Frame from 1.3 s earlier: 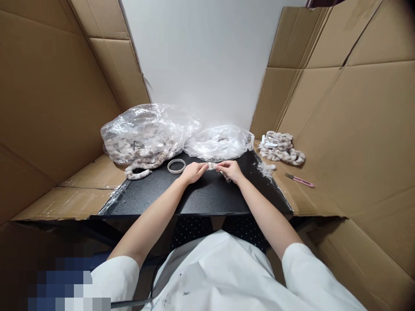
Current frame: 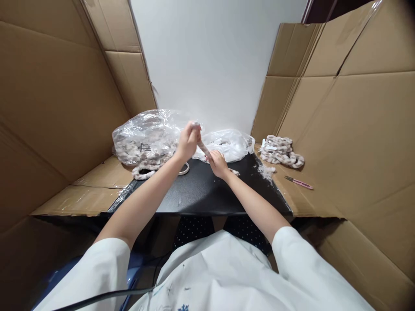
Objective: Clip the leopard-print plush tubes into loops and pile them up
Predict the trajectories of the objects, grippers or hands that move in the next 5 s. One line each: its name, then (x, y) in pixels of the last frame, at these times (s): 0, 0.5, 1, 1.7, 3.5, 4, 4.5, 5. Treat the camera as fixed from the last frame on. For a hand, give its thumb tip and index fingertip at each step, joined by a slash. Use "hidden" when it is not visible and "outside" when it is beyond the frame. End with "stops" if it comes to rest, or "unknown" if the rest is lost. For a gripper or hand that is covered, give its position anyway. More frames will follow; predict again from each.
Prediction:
leopard-print plush tube: (204, 149) (186, 147) (182, 167) (176, 172) (181, 182) (189, 183) (208, 178) (208, 179)
small white plastic clip: hidden hidden hidden hidden hidden (233, 138) (225, 159) (218, 163)
left hand: (197, 124)/(198, 132) (168, 112)/(170, 121) (192, 152)/(188, 159) (174, 155)/(173, 162) (188, 167)/(185, 174) (202, 171)/(199, 176) (214, 162)/(213, 169) (215, 166)/(214, 163)
right hand: (206, 156)/(204, 160) (222, 155)/(222, 161) (224, 165)/(224, 171) (233, 176)/(234, 167) (219, 153)/(222, 151) (231, 135)/(230, 137) (222, 156)/(226, 159) (219, 161)/(218, 164)

